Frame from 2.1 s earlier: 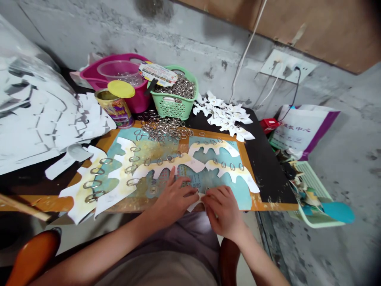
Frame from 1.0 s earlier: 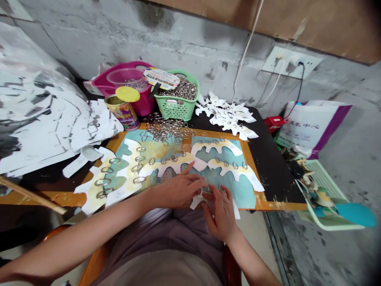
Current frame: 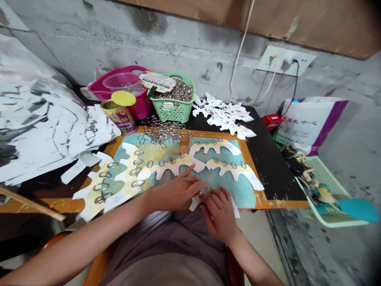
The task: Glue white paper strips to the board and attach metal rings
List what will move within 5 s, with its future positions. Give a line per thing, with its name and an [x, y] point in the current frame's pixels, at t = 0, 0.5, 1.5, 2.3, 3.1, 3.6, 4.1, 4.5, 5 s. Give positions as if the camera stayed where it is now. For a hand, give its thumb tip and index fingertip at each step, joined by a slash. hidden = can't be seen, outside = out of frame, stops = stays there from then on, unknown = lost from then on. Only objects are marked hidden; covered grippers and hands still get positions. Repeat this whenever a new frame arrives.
white notched strip with metal rings: [208, 196] [209, 195] [208, 196] [206, 199] [194, 206] [191, 199] [194, 211] [188, 203] [185, 196]
left hand: [193, 196]/[205, 190] [190, 194]/[204, 187] [187, 196]/[195, 197] [190, 207]/[197, 203] [190, 202]/[187, 200] [159, 184]/[171, 175] [193, 197]/[182, 206] [188, 196]/[182, 199] [190, 197]/[184, 194]
right hand: [205, 207]/[198, 198] [204, 208]/[196, 197] [200, 202]/[194, 191] [214, 192]/[209, 188] [194, 204]/[198, 207] [195, 196]/[199, 204] [202, 199]/[202, 194] [196, 194]/[193, 194] [194, 191]/[189, 194]

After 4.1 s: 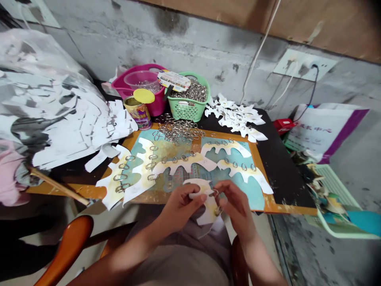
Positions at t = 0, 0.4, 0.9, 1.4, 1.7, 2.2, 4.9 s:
white notched strip with metal rings: [210, 207] [203, 199] [200, 193] [203, 197] [203, 202] [198, 214] [205, 198]
left hand: [209, 194]/[196, 201] [204, 193]/[196, 195] [204, 194]/[197, 191] [207, 199]/[200, 196] [206, 198]/[195, 208] [203, 199]/[193, 210] [203, 199]/[198, 199]
right hand: [217, 196]/[217, 192] [211, 191]/[209, 191] [209, 188]/[204, 191] [210, 192]/[221, 179] [212, 195]/[217, 177] [207, 199]/[204, 200] [207, 190]/[207, 199]

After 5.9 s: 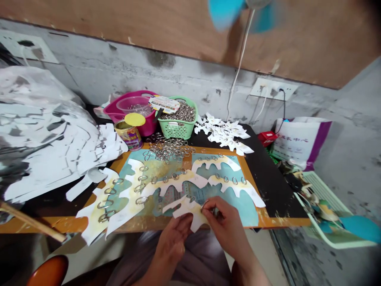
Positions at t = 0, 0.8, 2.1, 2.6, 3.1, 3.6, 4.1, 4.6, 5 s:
white notched strip with metal rings: [195, 210] [200, 213] [203, 219] stops
left hand: [182, 240]/[183, 219] [197, 212]/[204, 205] [196, 214]/[202, 218] [198, 213]/[203, 219] [197, 215]/[205, 219] [195, 216]/[206, 220] [198, 217]/[207, 219] [191, 218]/[207, 215] [200, 213]/[212, 211]
right hand: [204, 211]/[204, 217] [206, 212]/[203, 216] [213, 219]/[204, 213] [212, 220]/[207, 223] [210, 218]/[206, 219] [216, 226]/[209, 219] [214, 229]/[210, 214] [210, 226]/[208, 208] [211, 227]/[215, 205]

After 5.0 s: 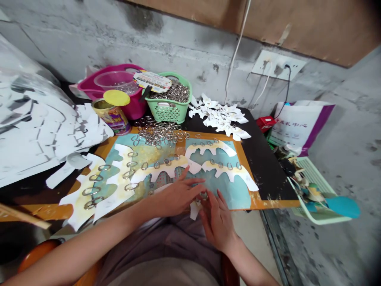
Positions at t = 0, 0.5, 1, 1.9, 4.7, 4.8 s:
white notched strip with metal rings: [196, 205] [196, 207] [194, 205] [196, 205] [171, 219] [171, 213]
left hand: [192, 198]/[204, 196] [192, 197]/[196, 200] [187, 200]/[197, 197] [191, 202]/[196, 202] unknown
right hand: [203, 211]/[207, 190] [204, 211]/[199, 196] [200, 214]/[194, 204] [207, 209]/[199, 201] [177, 192]/[176, 211] [180, 190]/[177, 207]

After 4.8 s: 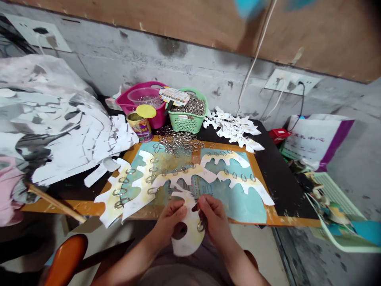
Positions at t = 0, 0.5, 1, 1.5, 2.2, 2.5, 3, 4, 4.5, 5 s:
white notched strip with metal rings: [192, 219] [194, 210] [194, 207] [202, 201] [204, 197] stops
left hand: [189, 210]/[189, 215] [198, 210]/[197, 196] [200, 210]/[193, 197] [212, 250]/[214, 239] [217, 201]/[219, 203] [216, 200]/[216, 205] [218, 206]/[216, 209] [219, 210]/[217, 212] [219, 211]/[218, 215] [218, 209]/[216, 212]
right hand: [200, 197]/[197, 214] [208, 209]/[210, 199] [203, 212]/[202, 210] [220, 198]/[217, 202] [225, 206]/[221, 207] [226, 204]/[217, 202] [222, 201]/[219, 204] [228, 208]/[223, 206] [223, 203]/[223, 208] [222, 206]/[220, 210]

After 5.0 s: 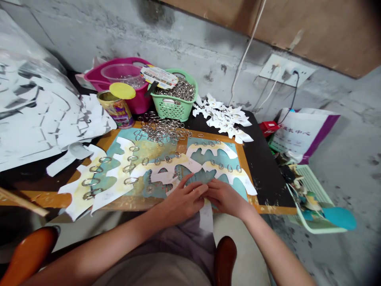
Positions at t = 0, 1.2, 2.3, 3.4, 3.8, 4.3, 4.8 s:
left hand: [201, 199]/[198, 203] [201, 200]/[199, 204] [199, 204]/[208, 203] [198, 195]/[204, 199] [202, 201]/[202, 200] [199, 200]/[198, 203] [195, 214]/[201, 205]
right hand: [205, 196]/[203, 201] [205, 195]/[205, 198] [213, 211]/[208, 199] [213, 208]/[209, 199] [212, 207]/[208, 197] [212, 204]/[205, 204] [222, 201]/[221, 197]

